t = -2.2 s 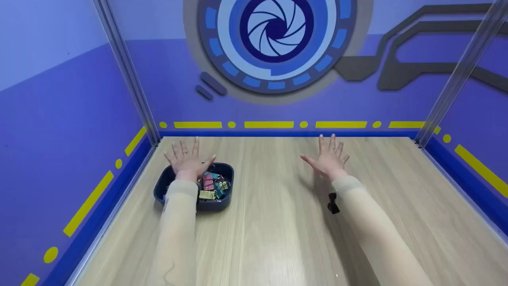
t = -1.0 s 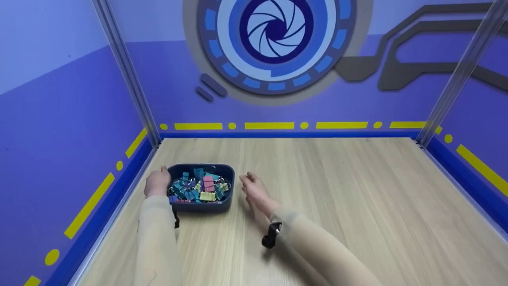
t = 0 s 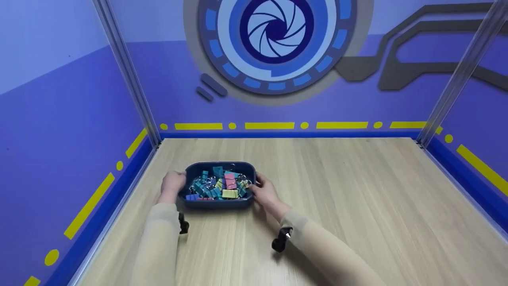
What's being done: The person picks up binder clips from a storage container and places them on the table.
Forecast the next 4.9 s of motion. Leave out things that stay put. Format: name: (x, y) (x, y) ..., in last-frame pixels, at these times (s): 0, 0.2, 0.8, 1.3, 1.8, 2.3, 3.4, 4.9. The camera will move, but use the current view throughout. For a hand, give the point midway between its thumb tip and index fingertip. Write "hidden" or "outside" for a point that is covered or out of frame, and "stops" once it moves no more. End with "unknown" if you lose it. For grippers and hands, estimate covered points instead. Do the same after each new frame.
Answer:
dark blue storage container of binder clips: (218, 187) (228, 187) (265, 191) (278, 193) (283, 197) stops
pink binder clip: (230, 182) (230, 182) (230, 182) (230, 182) (230, 182) (230, 182) (230, 182) (297, 184)
left hand: (188, 179) (198, 180) (228, 188) (243, 189) (253, 192) (246, 191) stops
right hand: (255, 181) (266, 181) (303, 185) (319, 187) (322, 189) (322, 189) (323, 186) (305, 194)

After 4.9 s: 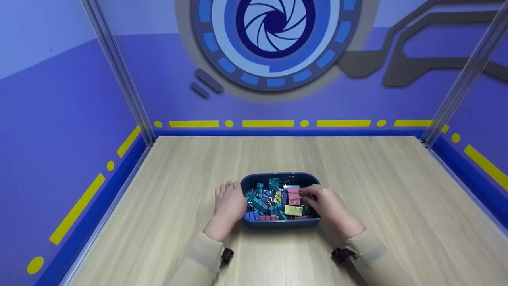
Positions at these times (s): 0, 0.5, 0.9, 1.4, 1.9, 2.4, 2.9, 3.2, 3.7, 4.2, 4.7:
pink binder clip: (294, 196) (295, 189) (295, 186) (310, 175) (336, 173) (337, 186) stops
right hand: (304, 197) (305, 191) (306, 189) (321, 178) (347, 173) (346, 184) (342, 187) (342, 188) (343, 184) (327, 180) (309, 195)

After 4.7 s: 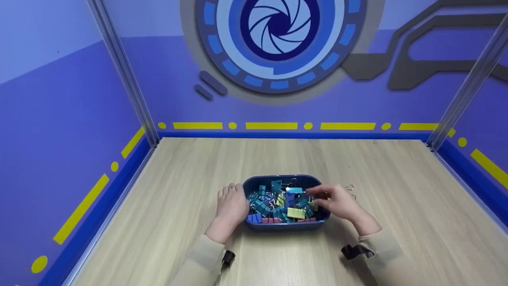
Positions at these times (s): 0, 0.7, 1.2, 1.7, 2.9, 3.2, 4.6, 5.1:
teal binder clip: hidden (304, 204) (307, 204) (305, 197) (346, 177) (358, 181) (361, 194) (361, 195)
right hand: (313, 199) (312, 207) (314, 201) (314, 196) (355, 179) (366, 180) (368, 192) (366, 185)

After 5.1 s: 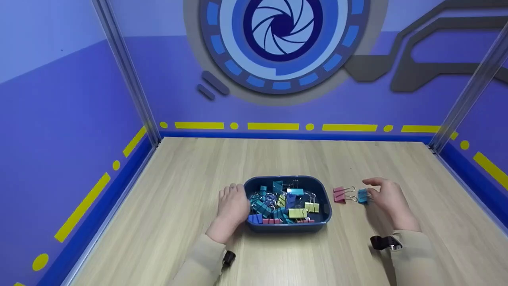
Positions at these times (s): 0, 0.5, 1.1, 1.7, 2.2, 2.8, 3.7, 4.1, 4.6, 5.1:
pink binder clip: (306, 222) (306, 222) (306, 222) (306, 222) (308, 217) (298, 203) (296, 212) (296, 209) (298, 208) (302, 203)
right hand: (368, 187) (354, 184) (320, 201) (309, 216) (311, 212) (309, 198) (307, 211) (304, 208) (306, 205) (311, 200)

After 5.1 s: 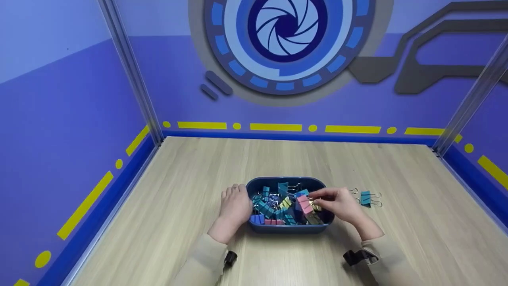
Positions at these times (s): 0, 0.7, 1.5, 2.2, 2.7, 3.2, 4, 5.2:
pink binder clip: (305, 204) (312, 198) (356, 178) (390, 188) (393, 200) stops
right hand: (314, 201) (322, 195) (367, 178) (400, 188) (403, 198) (400, 195) (376, 182) (274, 213)

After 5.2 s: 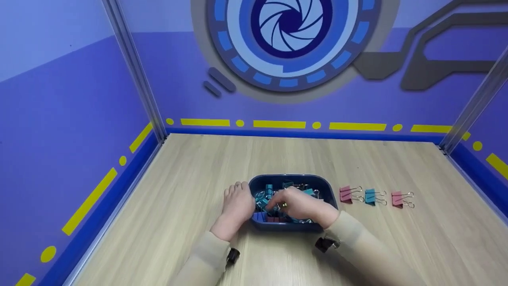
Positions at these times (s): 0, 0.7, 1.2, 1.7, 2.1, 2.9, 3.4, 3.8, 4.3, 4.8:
pink binder clip: (274, 219) (272, 218) (270, 213) (274, 200) (288, 188) (330, 168) (330, 181) (336, 184) (335, 184) hidden
right hand: (277, 210) (278, 213) (279, 209) (286, 197) (301, 186) (340, 169) (336, 181) (344, 180) (341, 175) (309, 183)

